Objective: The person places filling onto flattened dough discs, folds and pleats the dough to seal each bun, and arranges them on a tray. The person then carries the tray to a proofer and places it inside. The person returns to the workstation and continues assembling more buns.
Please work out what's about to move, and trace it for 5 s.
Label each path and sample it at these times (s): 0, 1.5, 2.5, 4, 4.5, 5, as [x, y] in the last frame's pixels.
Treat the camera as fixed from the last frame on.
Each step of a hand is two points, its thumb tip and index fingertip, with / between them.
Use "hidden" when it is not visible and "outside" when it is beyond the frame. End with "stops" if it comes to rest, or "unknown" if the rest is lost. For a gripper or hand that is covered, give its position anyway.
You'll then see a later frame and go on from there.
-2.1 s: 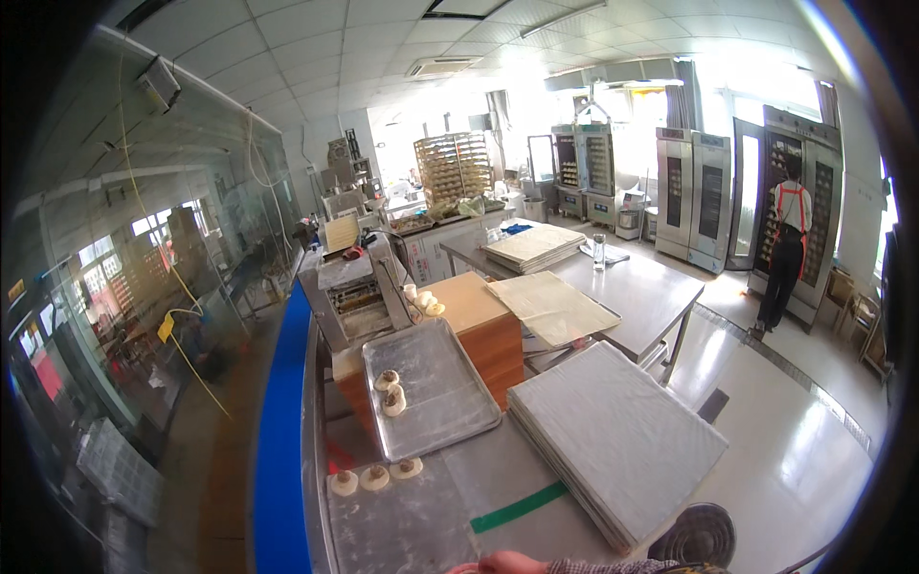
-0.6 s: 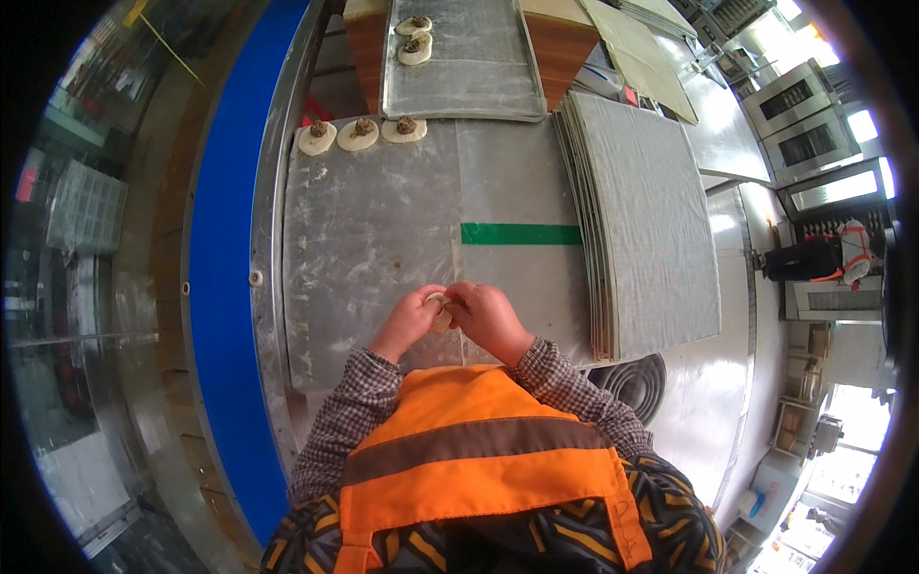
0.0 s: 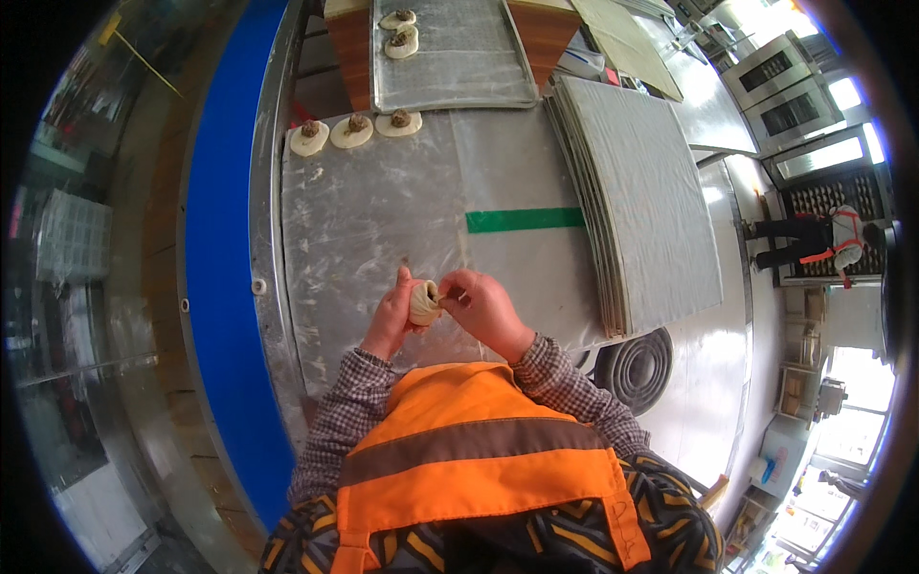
pleated filled dough bun: [424, 303] [457, 289] [397, 245] [560, 140] [589, 93] [589, 93]
left hand: [403, 269]/[437, 290] [442, 254]/[461, 271] [367, 222]/[397, 227] [471, 134]/[482, 138] [340, 138]/[321, 139] [357, 144]/[344, 133]
right hand: [444, 299]/[444, 290] [475, 294]/[470, 278] [414, 116]/[410, 110] [556, 153]/[561, 124] [594, 111]/[612, 83] [607, 188]/[608, 172]

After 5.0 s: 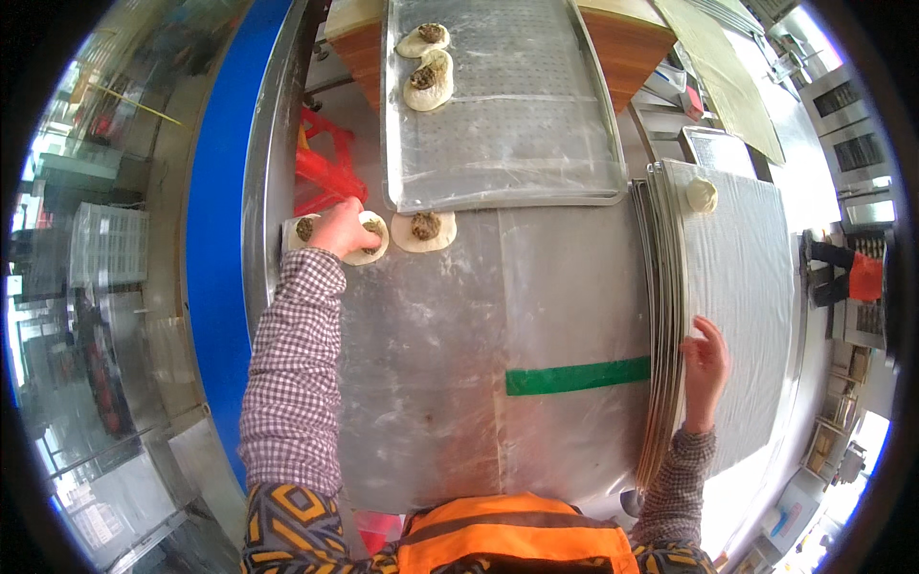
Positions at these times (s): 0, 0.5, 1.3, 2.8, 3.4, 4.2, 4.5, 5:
dough wrapper with filling: [366, 238] [365, 381] [426, 499] [454, 490] [409, 477] stops
left hand: [374, 238]/[358, 219] [357, 356]/[367, 338] [445, 462]/[453, 443] [464, 481]/[468, 458] [433, 467]/[438, 450] [428, 454]/[437, 437] [432, 453]/[438, 440] [424, 436]/[437, 424]
right hand: [689, 340]/[697, 319] [440, 374]/[437, 352] [455, 466]/[455, 453] [469, 471]/[472, 458] [423, 464]/[431, 455] [434, 463]/[440, 456] [429, 458]/[433, 450] [431, 455]/[432, 446]

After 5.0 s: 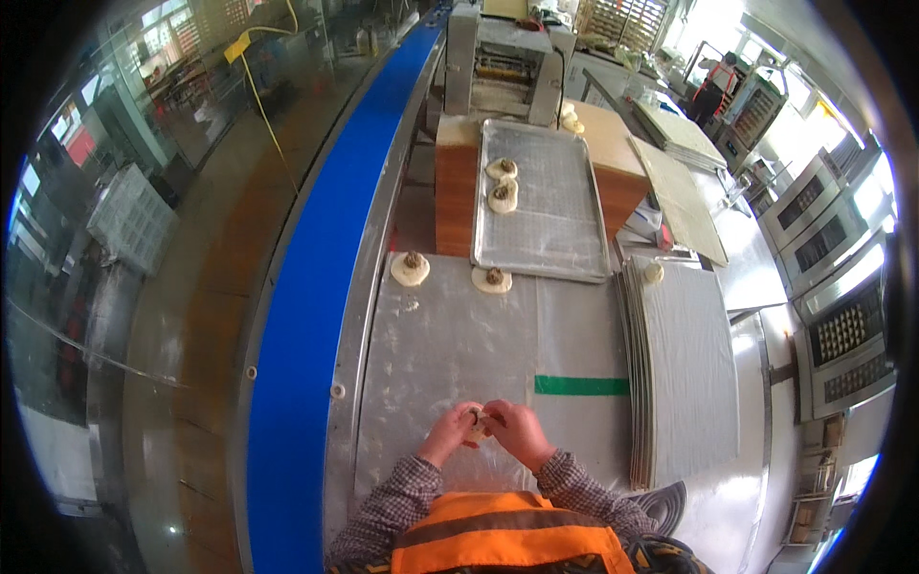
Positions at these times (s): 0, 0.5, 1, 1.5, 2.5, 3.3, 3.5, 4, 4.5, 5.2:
dough wrapper with filling: [477, 425] [477, 416] [464, 415] [478, 419] [457, 420] [401, 358] [401, 347] [434, 327] [610, 304] [658, 307]
dough wrapper with filling: [411, 268] [411, 268] [411, 268] [411, 268] [411, 268] [411, 268] [411, 268] [411, 268] [411, 268] [390, 281]
left hand: [477, 412]/[483, 409] [465, 401]/[474, 391] [453, 381]/[476, 404] [475, 391]/[489, 404] [449, 378]/[473, 406] [377, 337]/[404, 345] [380, 326]/[405, 332] [410, 302]/[437, 315] [462, 272]/[453, 260] [394, 282]/[386, 266]
right hand: [487, 417]/[486, 414] [483, 408]/[482, 406] [481, 412]/[481, 405] [494, 414]/[492, 406] [473, 426]/[470, 411] [419, 257]/[421, 253] [416, 265]/[416, 264] [445, 333]/[442, 314] [603, 319]/[613, 298] [668, 342]/[678, 324]

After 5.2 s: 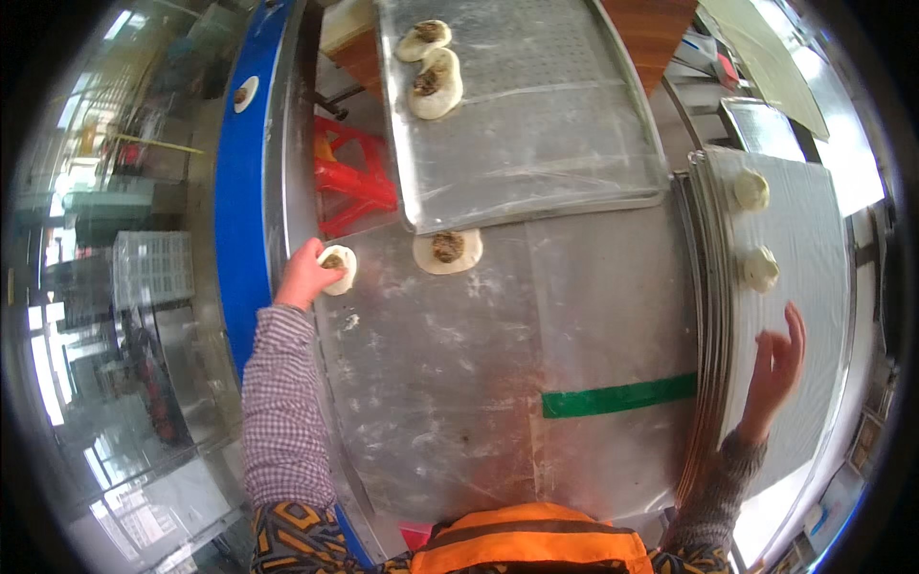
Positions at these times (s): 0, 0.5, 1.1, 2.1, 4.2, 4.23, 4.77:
dough wrapper with filling: [336, 270] [395, 376] [407, 472] [412, 509] [424, 496] stops
left hand: [337, 273]/[319, 257] [369, 364]/[384, 347] [410, 464]/[415, 441] [409, 497]/[428, 475] [436, 493]/[445, 472] [436, 493]/[446, 473] [432, 474]/[442, 457]
right hand: [764, 329]/[786, 303] [430, 371]/[427, 351] [410, 468]/[410, 449] [427, 504]/[425, 493] [433, 494]/[438, 483] stops

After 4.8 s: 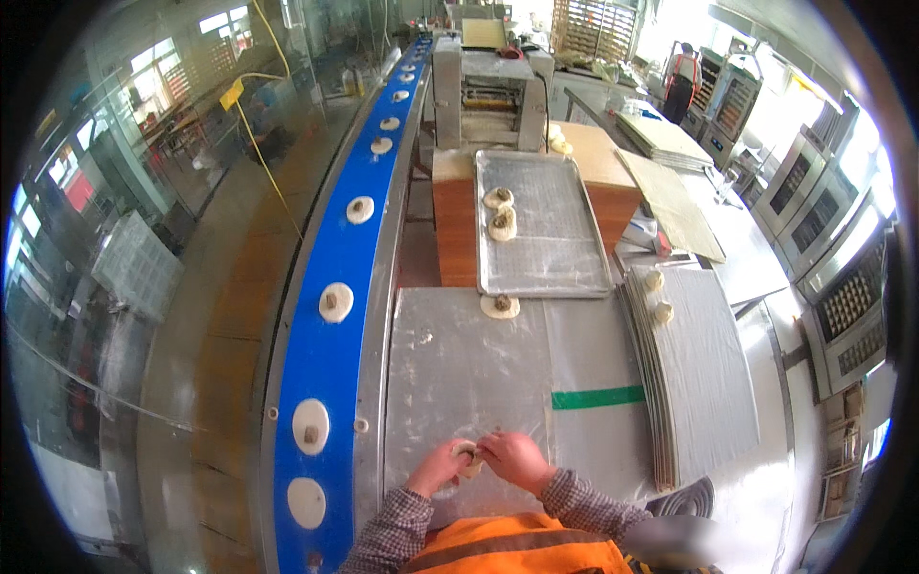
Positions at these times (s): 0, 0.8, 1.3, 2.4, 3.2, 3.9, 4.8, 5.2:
dough wrapper with filling: [468, 458] [476, 460] [461, 453] [446, 460] [462, 468] [550, 419] stops
flat dough disc with filling: [401, 95] [401, 95] [401, 95] [401, 95] [401, 95] [401, 95] [299, 386] [299, 438]
left hand: [469, 456]/[474, 449] [473, 449]/[478, 444] [438, 436]/[464, 441] [428, 440]/[451, 447] [447, 446]/[470, 455] [358, 381]/[345, 379] [330, 410]/[314, 402] [335, 461]/[325, 458]
right hand: [480, 451]/[481, 446] [480, 449]/[483, 449] [476, 444]/[474, 439] [460, 454]/[458, 446] [471, 463]/[470, 460] [557, 406]/[557, 396] [502, 453]/[504, 444] [440, 413]/[439, 407]

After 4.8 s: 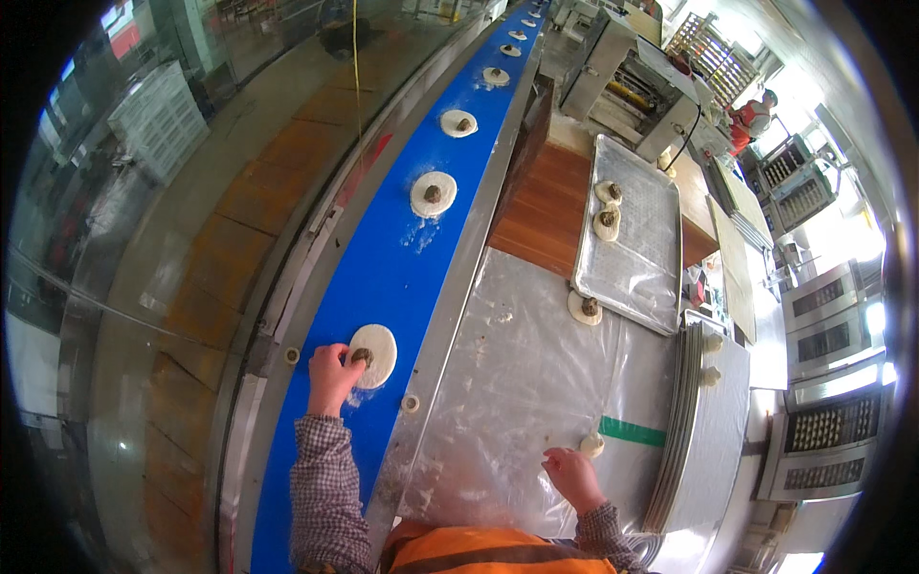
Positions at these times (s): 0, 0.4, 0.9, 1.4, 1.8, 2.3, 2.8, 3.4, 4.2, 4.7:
flat dough disc with filling: [372, 356] [354, 426] [459, 471] stops
flat dough disc with filling: [432, 194] [432, 194] [432, 194] [356, 397] [334, 466] [311, 541] [418, 487] [465, 426] [454, 425] [454, 425]
flat dough disc with filling: [458, 123] [458, 123] [458, 123] [458, 123] [309, 379] [312, 458] [480, 393] [479, 378] stops
flat dough disc with filling: [510, 50] [510, 50] [510, 50] [510, 50] [510, 50] [510, 50] [510, 50] [510, 50] [350, 381] [326, 476]
left hand: [361, 362]/[341, 346] [356, 431]/[342, 422] [454, 474]/[445, 458] [355, 425]/[335, 405] [333, 478]/[311, 460] [315, 548]/[298, 536] [406, 493]/[406, 466] [467, 427]/[459, 407] [350, 389]/[333, 376] [320, 467]/[303, 460]
right hand: [544, 465]/[546, 455] [503, 410]/[501, 401] [415, 298]/[414, 281] [415, 292]/[404, 268] [366, 338]/[365, 317] [322, 445]/[315, 423] [474, 389]/[475, 365] [513, 394]/[517, 376] [572, 469]/[572, 460] [553, 461]/[551, 451]

